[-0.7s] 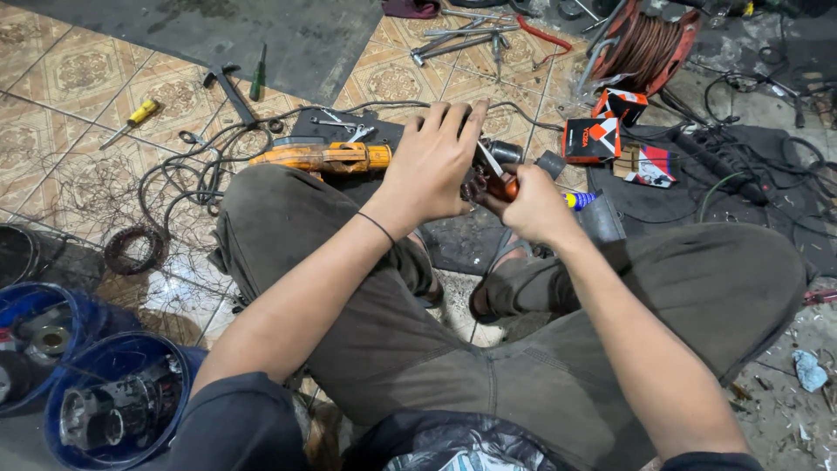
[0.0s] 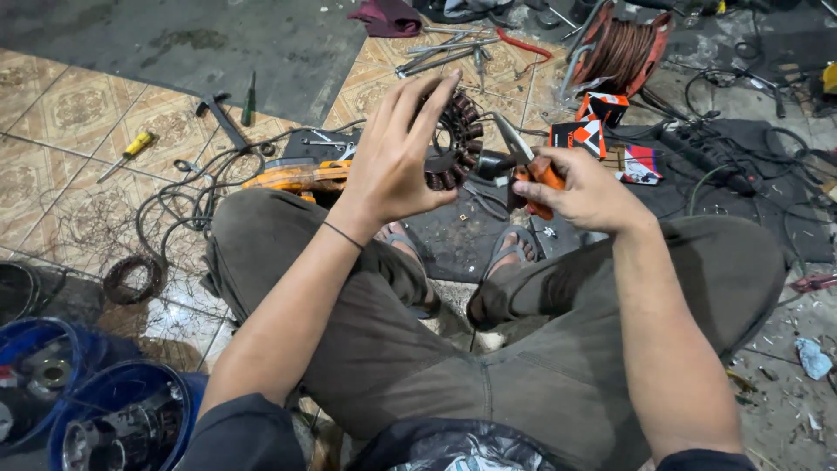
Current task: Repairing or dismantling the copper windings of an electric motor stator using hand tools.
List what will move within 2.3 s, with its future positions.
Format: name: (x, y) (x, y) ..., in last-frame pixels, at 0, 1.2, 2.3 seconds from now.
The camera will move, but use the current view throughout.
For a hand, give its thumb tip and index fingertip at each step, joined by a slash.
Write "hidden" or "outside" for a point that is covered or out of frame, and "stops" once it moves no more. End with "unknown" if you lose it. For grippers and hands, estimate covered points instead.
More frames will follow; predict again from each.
motor stator with copper windings: (449, 137) (444, 140) (463, 162)
orange-handled needle-nose pliers: (531, 165) (503, 147) (557, 140)
left hand: (451, 183)/(453, 76) (467, 194)/(450, 76) (468, 225)/(486, 119)
right hand: (521, 191)/(544, 188) (513, 185)/(510, 140) (540, 154)/(547, 141)

